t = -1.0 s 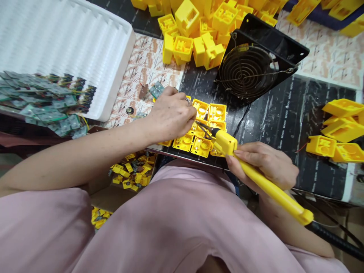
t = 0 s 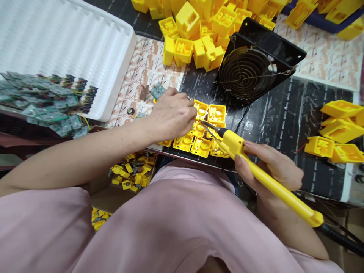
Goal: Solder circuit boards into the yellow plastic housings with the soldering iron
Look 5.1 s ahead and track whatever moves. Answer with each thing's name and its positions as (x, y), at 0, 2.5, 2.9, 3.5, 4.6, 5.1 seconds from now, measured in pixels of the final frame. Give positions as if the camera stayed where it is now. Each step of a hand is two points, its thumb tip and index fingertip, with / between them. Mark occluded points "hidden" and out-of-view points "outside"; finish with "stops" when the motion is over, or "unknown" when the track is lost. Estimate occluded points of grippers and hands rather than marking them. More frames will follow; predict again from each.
left hand: (192, 117)/(186, 121) (188, 118)/(186, 122) (190, 118)/(187, 123) (190, 118)/(186, 122) (191, 117)/(193, 122) (100, 126)/(97, 130)

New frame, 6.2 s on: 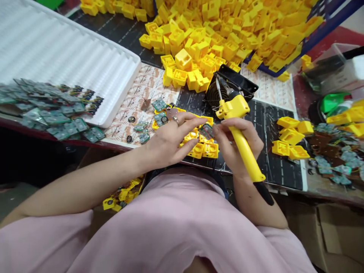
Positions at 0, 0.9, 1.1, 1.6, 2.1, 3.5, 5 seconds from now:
yellow soldering iron: (239, 135) (220, 145) (226, 150) (264, 171) (244, 175) (230, 172) (236, 169)
green and brown circuit board: (207, 131) (191, 139) (167, 139) hidden hidden hidden hidden
left hand: (195, 136)/(206, 121) (197, 124)/(183, 129) (195, 128)/(178, 127) (170, 132)/(165, 138) (172, 138)/(170, 142) (172, 139)/(166, 142) (173, 138)/(173, 142)
right hand: (214, 130)/(220, 127) (199, 143)/(204, 140) (201, 148)/(205, 146) (260, 168)/(257, 146) (227, 168)/(233, 151) (209, 167)/(218, 168) (220, 164)/(229, 149)

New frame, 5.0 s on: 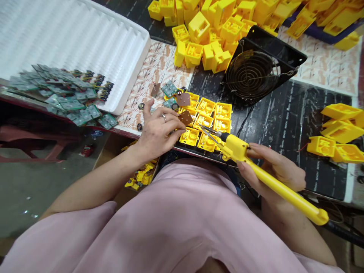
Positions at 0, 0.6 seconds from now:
yellow soldering iron: (257, 170) (246, 179)
left hand: (184, 127)/(183, 131) (180, 135)/(177, 139)
right hand: (236, 160)/(251, 145) (225, 169)/(232, 170)

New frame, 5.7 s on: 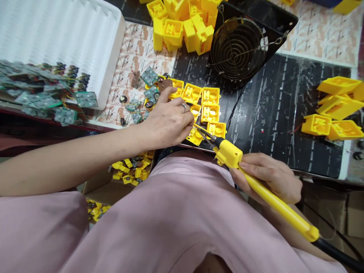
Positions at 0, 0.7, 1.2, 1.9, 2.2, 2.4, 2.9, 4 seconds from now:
yellow soldering iron: (253, 181) (258, 180) (261, 178) (262, 167) (262, 162) (262, 158) (259, 157) hidden
left hand: (191, 121)/(186, 128) (190, 123)/(185, 129) (191, 124)/(184, 128) (192, 123)/(187, 128) (172, 108)/(169, 106) (175, 123)/(168, 115) (169, 126)/(172, 122) (186, 130)/(183, 133)
right hand: (228, 167)/(240, 171) (234, 164)/(242, 172) (240, 161)/(247, 168) unknown

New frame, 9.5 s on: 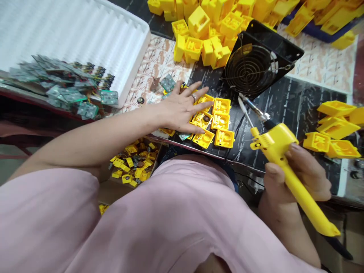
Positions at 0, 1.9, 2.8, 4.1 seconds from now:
yellow soldering iron: (288, 171) (328, 166) (270, 141) (277, 134)
left hand: (201, 133)/(210, 105) (167, 157)/(171, 161) (198, 76)/(204, 64) (175, 114)/(173, 112)
right hand: (258, 164)/(288, 150) (300, 165)/(319, 148) (233, 143)/(255, 133) (251, 135)/(260, 131)

